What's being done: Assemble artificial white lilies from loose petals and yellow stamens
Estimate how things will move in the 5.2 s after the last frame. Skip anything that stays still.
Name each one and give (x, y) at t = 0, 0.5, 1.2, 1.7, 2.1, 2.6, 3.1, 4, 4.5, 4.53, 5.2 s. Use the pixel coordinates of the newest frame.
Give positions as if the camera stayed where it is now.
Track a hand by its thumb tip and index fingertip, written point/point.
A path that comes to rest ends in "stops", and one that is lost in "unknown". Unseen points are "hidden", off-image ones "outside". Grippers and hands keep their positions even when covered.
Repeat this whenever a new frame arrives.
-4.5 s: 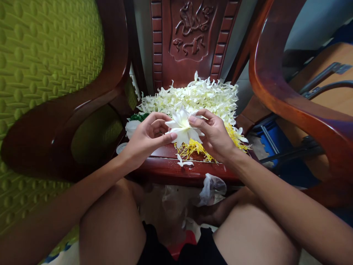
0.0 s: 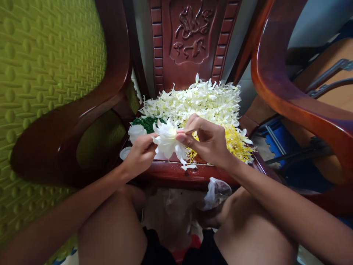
white artificial lily: (168, 140) (165, 145) (161, 137) (164, 143) (169, 127) (173, 129) (174, 133) (174, 133) (178, 130) (177, 128) (184, 125)
pink-handled needle tool: hidden (154, 148) (152, 139) (157, 146) (159, 126) (160, 129) (161, 132) (163, 131) (174, 122) (175, 121) (192, 107)
green plastic calyx: hidden hidden (168, 136) (171, 142) (176, 127) (178, 132) (177, 135) (181, 132) (186, 126) (182, 122) (188, 117)
left hand: (159, 145)/(161, 154) (152, 152)/(152, 158) (141, 143)/(151, 146) (145, 150)/(154, 154) (158, 125)/(161, 118) (171, 134)/(169, 118) (171, 132)/(168, 122) (164, 121)/(165, 123) (176, 130)/(167, 143) (175, 128)/(166, 142) (188, 132)/(182, 145)
right hand: (177, 139)/(184, 142) (170, 148)/(178, 147) (174, 135)/(172, 141) (177, 141)/(174, 148) (180, 128)/(180, 136) (184, 132)/(183, 137) (183, 135)/(183, 140) (189, 134)/(185, 138) (194, 128)/(191, 125) (195, 127)/(193, 121) (190, 132)/(191, 127)

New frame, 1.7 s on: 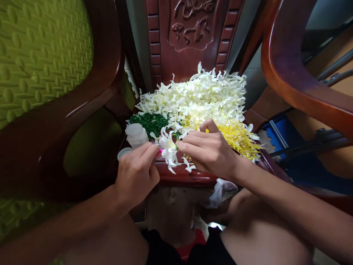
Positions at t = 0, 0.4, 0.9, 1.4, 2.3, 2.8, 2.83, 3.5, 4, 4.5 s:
white artificial lily: (168, 148) (174, 128) (178, 132) (180, 136) (181, 136) (186, 132) (183, 129) (194, 127) (199, 124) (216, 106)
pink-handled needle tool: (160, 151) (162, 128) (163, 132) (165, 135) (167, 135) (180, 123) (181, 122) (203, 104) (196, 136) (204, 150)
green plastic calyx: (177, 147) (182, 128) (184, 134) (184, 138) (189, 135) (195, 128) (189, 123) (199, 117) (205, 116) (225, 99)
left hand: (146, 157)/(157, 162) (161, 127)/(163, 118) (177, 136)/(174, 118) (176, 134)/(173, 123) (167, 122)/(169, 124) (182, 133)/(171, 147) (182, 131)/(170, 147) (200, 136)/(191, 151) (204, 141)/(195, 164) (205, 162)/(189, 180)
right hand: (184, 146)/(181, 154) (188, 130)/(187, 138) (192, 135)/(191, 139) (192, 139)/(190, 143) (199, 138)/(194, 141) (205, 130)/(202, 127) (207, 129)/(206, 123) (200, 135)/(204, 130) (208, 132)/(210, 129) (223, 118)/(226, 115)

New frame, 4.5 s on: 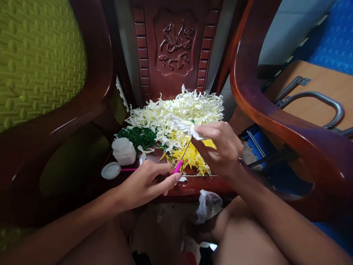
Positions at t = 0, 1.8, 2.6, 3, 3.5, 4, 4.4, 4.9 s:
pink-handled needle tool: (180, 163) (138, 130) (146, 145) (149, 151) (151, 151) (150, 150) (152, 148) (155, 150)
left hand: (180, 175)/(167, 192) (146, 134)/(145, 142) (152, 141)/(148, 152) (152, 146)/(151, 150) (154, 151)/(153, 154) (152, 153)/(149, 153) (155, 152)/(152, 152) (157, 155)/(156, 155)

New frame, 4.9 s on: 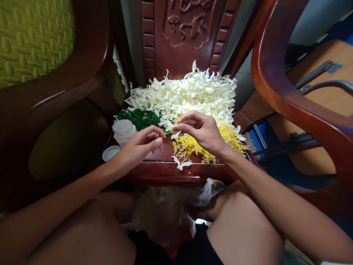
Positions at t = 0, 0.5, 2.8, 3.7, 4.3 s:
pink-handled needle tool: (165, 134) (163, 138) (143, 122) (129, 127) (130, 126)
yellow stamen: (175, 127) (169, 133) (144, 119) (133, 112) (132, 110)
left hand: (168, 140)/(166, 140) (170, 140)/(166, 139) (149, 122)/(147, 127) (134, 112)/(136, 115) (137, 113)/(137, 116)
right hand: (175, 127)/(178, 124) (172, 136)/(174, 130) (166, 116)/(165, 119) (165, 119)/(162, 123) (171, 115)/(169, 117)

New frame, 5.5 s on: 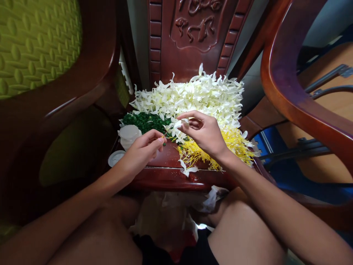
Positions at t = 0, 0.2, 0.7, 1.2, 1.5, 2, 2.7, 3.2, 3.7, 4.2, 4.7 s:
pink-handled needle tool: (165, 137) (166, 138) hidden hidden hidden (165, 137) (167, 137) (162, 138) (156, 140) (149, 141) (151, 145)
white petal piece: (180, 124) (177, 124) (172, 131) (165, 139) (172, 134) (194, 114) (177, 127) (161, 133) (163, 137) stops
left hand: (168, 139)/(165, 143) (170, 140)/(167, 144) (170, 139)/(170, 143) (165, 130)/(163, 127) (164, 131)/(164, 132) (165, 136)/(164, 140) (167, 136)/(166, 140) (166, 136)/(157, 134) (168, 138)/(162, 136) (163, 136)/(158, 137) (152, 130)/(151, 144)
right hand: (175, 124)/(177, 120) (176, 127)/(181, 120) (171, 136)/(173, 126) (165, 141)/(164, 138) (171, 133)/(168, 130) (182, 119)/(191, 113) (179, 128)/(182, 128) (169, 140)/(170, 139) (169, 136)/(170, 133) (168, 137)/(170, 135) (167, 137)/(170, 136)

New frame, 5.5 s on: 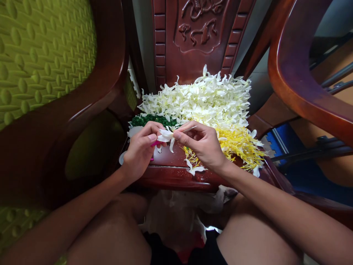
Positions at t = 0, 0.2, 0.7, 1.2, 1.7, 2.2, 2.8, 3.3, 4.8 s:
pink-handled needle tool: (157, 143) (157, 143) (155, 146) (153, 143) (151, 141) (139, 132) (143, 136) (148, 139) hidden
white petal piece: (167, 137) (168, 138) (163, 144) (163, 146) (161, 139) (148, 128) (151, 133) (153, 134) (152, 146)
white petal piece: hidden hidden hidden hidden hidden hidden (181, 110) (163, 134) (159, 138)
left hand: (158, 136)/(162, 140) (161, 138)/(164, 140) (157, 136)/(162, 143) (162, 133)/(166, 149) (160, 128)/(157, 137) (144, 120)/(140, 128) (149, 124)/(146, 134) (152, 124)/(152, 135) (154, 129)/(160, 137)
right hand: (173, 135)/(176, 136) (172, 136)/(176, 136) (168, 165)/(172, 137) (169, 154)/(171, 153) (176, 127)/(171, 121) (165, 115)/(164, 115) (186, 110)/(186, 104) (170, 133)/(168, 128) (162, 140)/(164, 142)

